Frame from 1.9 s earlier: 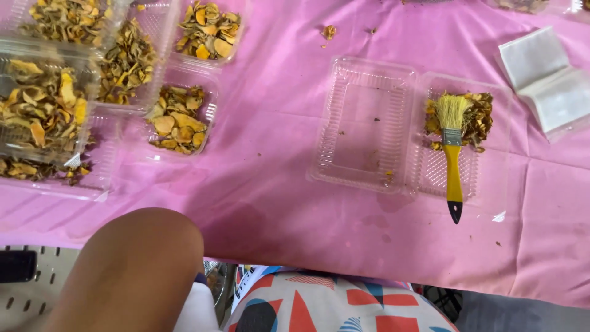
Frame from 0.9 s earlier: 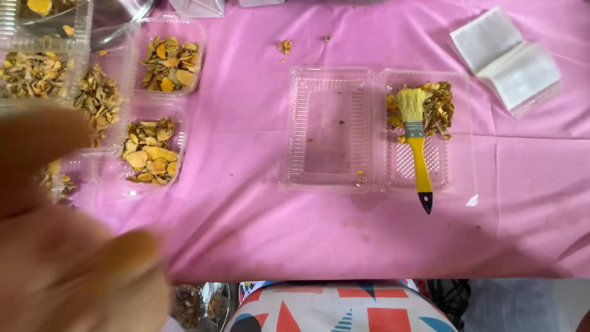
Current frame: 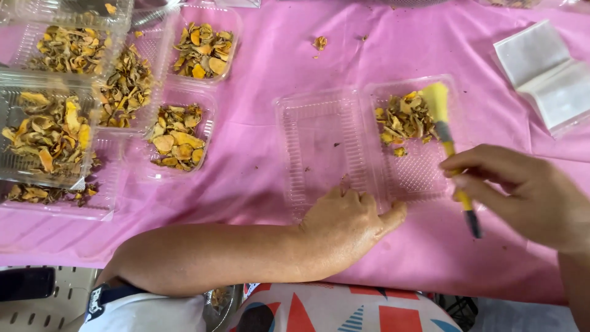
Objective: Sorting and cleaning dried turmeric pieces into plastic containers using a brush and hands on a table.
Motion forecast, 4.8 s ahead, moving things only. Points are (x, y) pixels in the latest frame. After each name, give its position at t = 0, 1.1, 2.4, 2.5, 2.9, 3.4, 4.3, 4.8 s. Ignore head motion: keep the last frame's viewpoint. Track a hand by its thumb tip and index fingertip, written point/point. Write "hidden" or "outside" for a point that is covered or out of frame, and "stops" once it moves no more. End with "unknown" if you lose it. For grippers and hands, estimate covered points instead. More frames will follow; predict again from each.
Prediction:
yellow-handled brush: (452, 157) (472, 91) (479, 102) (451, 107) (494, 99) (473, 98) (517, 118) (507, 109)
open clear clamshell container: (369, 152) (380, 139) (383, 142) stops
left hand: (378, 237)/(396, 205) (374, 205)/(394, 194) (382, 205)/(408, 191) (384, 208)/(412, 190) (386, 206)/(410, 192) (386, 207)/(409, 194) (384, 205)/(402, 193) (384, 209)/(403, 194)
right hand: (462, 183)/(444, 164) (459, 94)/(470, 84) (460, 107)/(463, 100) (443, 114)/(443, 102) (476, 101)/(482, 101) (464, 104)/(463, 96) (548, 105)/(524, 108) (542, 104)/(518, 104)

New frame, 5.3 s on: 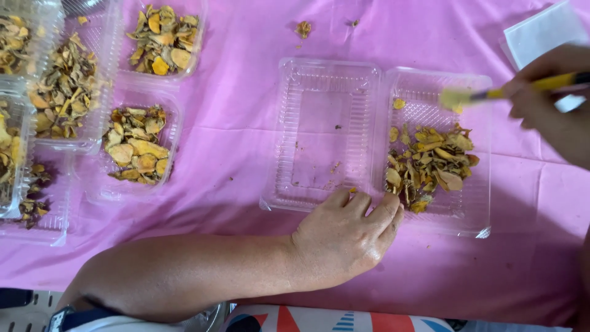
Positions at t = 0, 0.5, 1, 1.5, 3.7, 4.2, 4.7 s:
yellow-handled brush: (516, 90) (531, 107) (488, 107) (454, 139) (527, 134) (527, 127) (531, 132)
open clear clamshell container: (380, 145) (384, 150) (375, 149) (371, 147) (374, 164) (360, 156) (360, 156)
left hand: (376, 224)/(399, 208) (378, 230)/(399, 212) (378, 228)/(402, 210) (380, 226)/(395, 206) (367, 233)/(393, 217) (394, 189)/(396, 196) (400, 121)/(398, 145)
right hand: (510, 83)/(509, 86) (525, 90)/(525, 103) (474, 108)/(476, 106) (447, 157)/(437, 131) (547, 137)/(543, 121) (551, 131)/(544, 116) (553, 133)/(531, 140)

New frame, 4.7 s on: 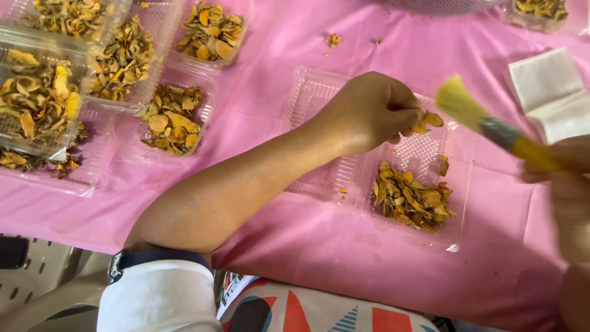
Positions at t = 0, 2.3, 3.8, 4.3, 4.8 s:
yellow-handled brush: (530, 150) (527, 112) hidden hidden (529, 132)
left hand: (418, 115)/(414, 136) (427, 95)/(422, 92) (383, 151)/(398, 167) (413, 188)/(413, 191) (416, 138)/(412, 153)
right hand: (549, 152)/(529, 158) (547, 101)/(532, 96) unknown

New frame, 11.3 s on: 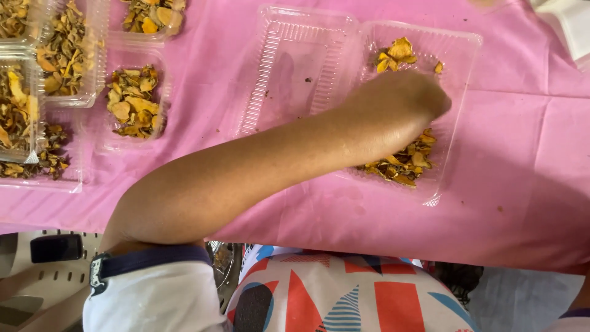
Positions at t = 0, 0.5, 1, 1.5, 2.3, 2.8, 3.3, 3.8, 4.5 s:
yellow-handled brush: hidden hidden (514, 83) outside (375, 26) (441, 5) (426, 55) (389, 87) (366, 126)
open clear clamshell container: (352, 100) (352, 100) (352, 100) (352, 100) (305, 110) (290, 100) (302, 95) (298, 104) (301, 96)
left hand: (420, 107)/(418, 116) (412, 144)/(411, 135) (409, 81)/(404, 94) (406, 78)/(401, 90) (358, 139)/(365, 147) (321, 127)/(328, 118) (330, 144)/(332, 153) (337, 151)/(343, 165) (337, 154)/(344, 164)

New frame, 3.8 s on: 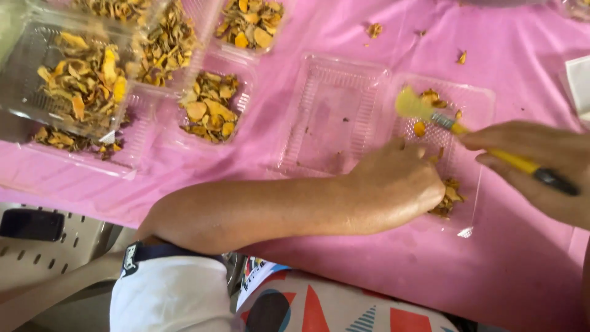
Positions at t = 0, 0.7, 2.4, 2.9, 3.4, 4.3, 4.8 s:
yellow-handled brush: (479, 143) (433, 169) (433, 169) (433, 169) (433, 169) (526, 175) (533, 171)
left hand: (399, 186)/(403, 199) (398, 188)/(403, 199) (395, 172)/(404, 179) (401, 170)/(404, 179) (403, 152)/(409, 161) (426, 112)/(437, 118) (437, 107)/(443, 107)
right hand: (485, 156)/(464, 138) (380, 46)/(361, 32) unknown

